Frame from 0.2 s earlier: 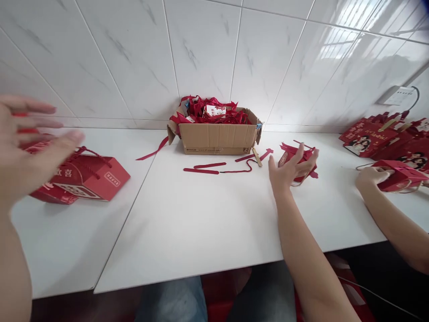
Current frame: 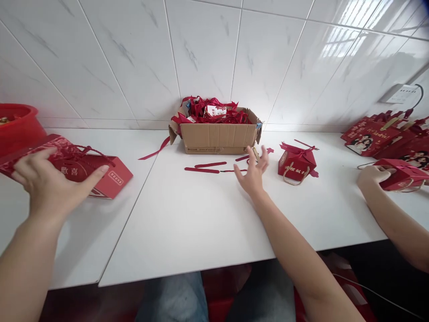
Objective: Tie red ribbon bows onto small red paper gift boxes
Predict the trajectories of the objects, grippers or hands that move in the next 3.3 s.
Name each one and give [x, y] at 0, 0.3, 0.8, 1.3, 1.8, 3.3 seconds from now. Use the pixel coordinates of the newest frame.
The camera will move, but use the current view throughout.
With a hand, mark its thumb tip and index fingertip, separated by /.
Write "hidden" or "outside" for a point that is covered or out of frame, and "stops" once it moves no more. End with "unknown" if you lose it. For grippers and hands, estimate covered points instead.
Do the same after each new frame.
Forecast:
small red gift box with red cord handles: [92, 175] [97, 176] [169, 171] [202, 191] [206, 195] [203, 189]
left hand: [112, 170]/[63, 150] [118, 173]/[90, 161] [172, 182]/[167, 162] [194, 188]/[193, 166] [195, 183]/[202, 174] [199, 181]/[197, 179]
right hand: [239, 165]/[248, 149] [233, 170]/[238, 154] [231, 171]/[234, 158] [216, 192]/[212, 171] [225, 186]/[216, 175] [232, 177]/[229, 171]

